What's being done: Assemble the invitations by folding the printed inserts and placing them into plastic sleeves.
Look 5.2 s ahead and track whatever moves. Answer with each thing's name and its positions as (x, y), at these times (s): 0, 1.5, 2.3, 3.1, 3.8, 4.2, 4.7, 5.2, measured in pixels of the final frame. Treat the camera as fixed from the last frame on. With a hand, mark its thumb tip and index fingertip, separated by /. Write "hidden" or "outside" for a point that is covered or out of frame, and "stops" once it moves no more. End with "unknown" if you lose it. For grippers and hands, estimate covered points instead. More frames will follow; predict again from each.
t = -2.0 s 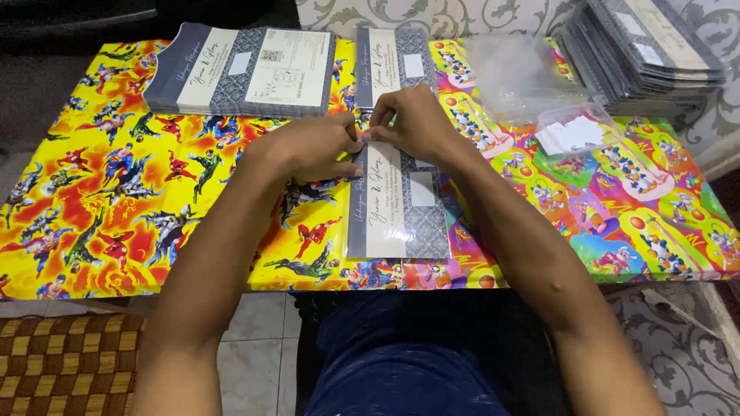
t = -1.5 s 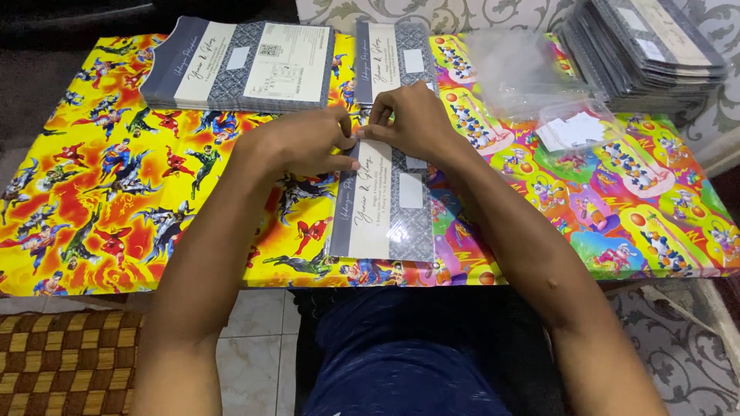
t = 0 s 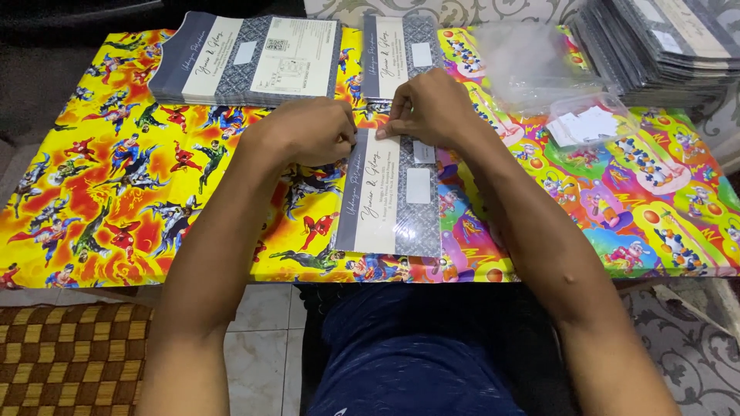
folded invitation in clear plastic sleeve: (388, 192) (405, 188) stops
left hand: (349, 147)/(350, 149) (365, 171)/(355, 148) (370, 162)/(364, 143) (371, 161)/(360, 142) (370, 162)/(367, 137) (370, 166)/(363, 141) stops
right hand: (376, 137)/(397, 123) (430, 118)/(453, 119) (370, 123)/(397, 113) (377, 131)/(403, 115) (444, 141)/(469, 128) (421, 115)/(454, 115) (365, 130)/(402, 118) (380, 132)/(417, 122)

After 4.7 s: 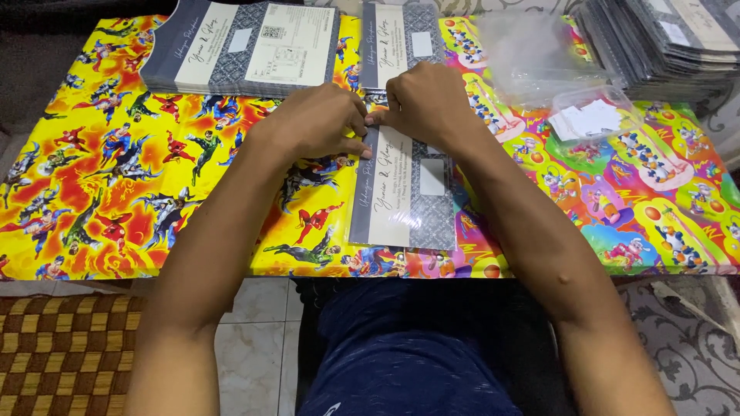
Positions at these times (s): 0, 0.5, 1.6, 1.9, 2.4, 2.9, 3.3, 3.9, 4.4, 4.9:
folded invitation in clear plastic sleeve: (402, 184) (403, 184) (403, 182) (403, 174) (395, 60) (389, 46) (415, 24) (406, 28) (413, 47) (393, 22)
left hand: (369, 156)/(364, 136) (371, 156)/(363, 134) (387, 185)/(375, 117) (385, 179)/(377, 98) (379, 51)/outside (375, 42)/(362, 16) (375, 50)/(354, 6) (348, 25)/(340, 2) (367, 43)/(353, 24) (362, 40)/(335, 30)
right hand: (366, 120)/(403, 109) (381, 123)/(419, 113) (452, 175)/(452, 118) (448, 164)/(448, 112) (451, 43)/outside (446, 43)/(450, 36) (457, 30)/(470, 30) (467, 31)/outside (455, 56)/(459, 21) (469, 24)/(469, 7)

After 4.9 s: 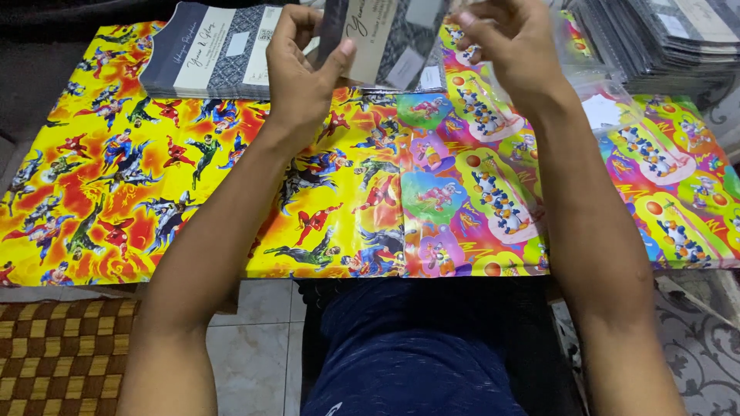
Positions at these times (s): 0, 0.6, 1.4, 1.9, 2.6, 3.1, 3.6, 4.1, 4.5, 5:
folded invitation in clear plastic sleeve: (385, 21) (389, 22) (399, 41) (391, 39) (401, 63) (397, 66) (398, 58) (402, 51) (405, 44) (408, 38)
left hand: (354, 40)/(327, 30) (366, 59)/(347, 38) (367, 87)/(352, 57) (357, 60)/(336, 25) (387, 135)/(356, 58) (385, 119)/(360, 63) (384, 109)/(368, 71) (379, 89)/(370, 63) (381, 82)/(370, 57) (378, 88)/(377, 55)
right hand: (461, 21)/(461, 4) (429, 62)/(439, 60) (438, 96)/(451, 85) (436, 105)/(441, 59) (439, 131)/(448, 91) (434, 114)/(447, 99) (434, 108)/(447, 105) (437, 101)/(452, 82) (440, 87)/(443, 75) (443, 79)/(449, 69)

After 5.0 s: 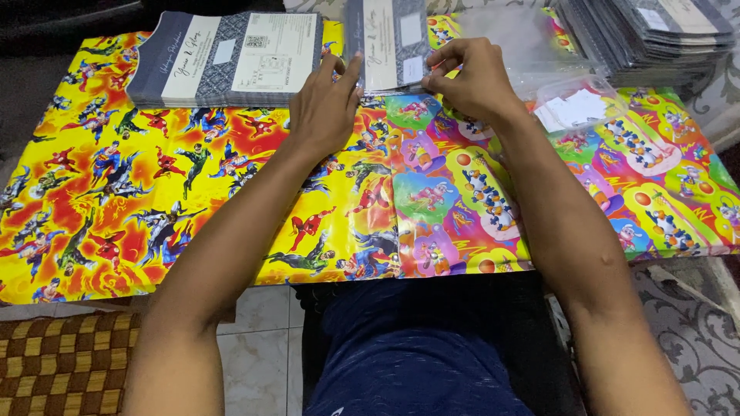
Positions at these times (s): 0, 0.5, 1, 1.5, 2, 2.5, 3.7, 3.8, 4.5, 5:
navy and cream printed invitation sheet: (225, 53) (225, 53) (225, 53) (225, 53) (225, 53) (224, 55) (251, 60) (259, 67) (333, 95) (342, 97)
left hand: (361, 90)/(359, 57) (356, 92)/(355, 72) (356, 92)/(355, 76) (355, 93)/(352, 83) (354, 92)/(342, 58) (266, 113)/(249, 79) (306, 79)/(288, 81) (322, 88)/(300, 90) (308, 82)/(290, 49) (290, 71)/(280, 42)
right hand: (424, 78)/(430, 69) (415, 89)/(421, 74) (417, 89)/(425, 69) (416, 91)/(423, 75) (420, 94)/(421, 67) (429, 100)/(434, 101) (395, 90)/(392, 68) (383, 104)/(370, 61) (403, 90)/(400, 68) (408, 89)/(405, 50)

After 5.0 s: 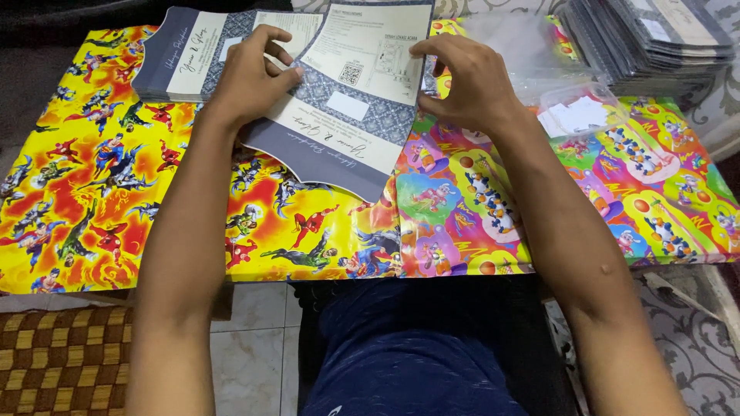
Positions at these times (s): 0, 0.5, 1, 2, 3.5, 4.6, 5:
navy and cream printed invitation sheet: (350, 98) (356, 95) (356, 81) (378, 29) (383, 115) (388, 120) (390, 123)
left hand: (299, 71)/(291, 42) (301, 68)/(302, 48) (305, 74)/(304, 47) (296, 3)/(290, 30) (317, 71)/(304, 95) (317, 127)/(328, 117) (320, 132)/(333, 114)
right hand: (416, 93)/(415, 54) (436, 78)/(424, 42) (438, 72)/(433, 12) (459, 23)/(431, 49) (437, 81)/(443, 70) (458, 119)/(438, 112) (456, 122)/(438, 114)

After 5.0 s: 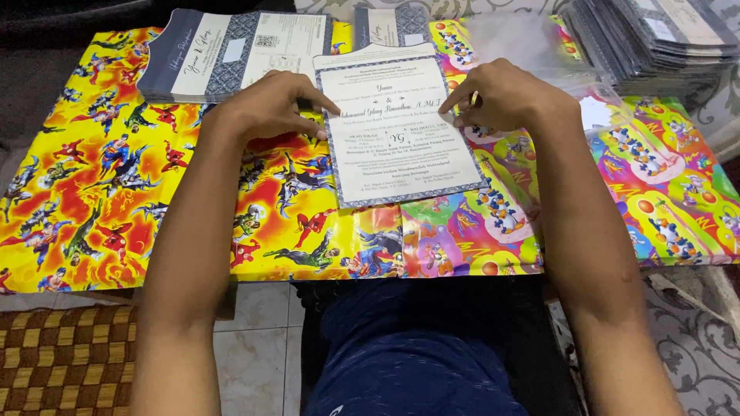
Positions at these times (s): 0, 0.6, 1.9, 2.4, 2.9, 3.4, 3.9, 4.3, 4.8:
navy and cream printed invitation sheet: (393, 124) (393, 98) (397, 94) (394, 95) (396, 107) stops
left hand: (323, 132)/(336, 114) (325, 101)/(321, 119) (340, 121)/(336, 118) (339, 128)/(322, 149) (340, 123)/(319, 120) (340, 140)/(343, 117) (339, 142)/(341, 124) (332, 142)/(341, 127) (332, 142)/(341, 128)
right hand: (459, 122)/(442, 114) (489, 114)/(442, 115) (451, 117)/(439, 103) (449, 101)/(455, 71) (443, 104)/(457, 51) (409, 117)/(425, 112) (339, 149)/(370, 145) stops

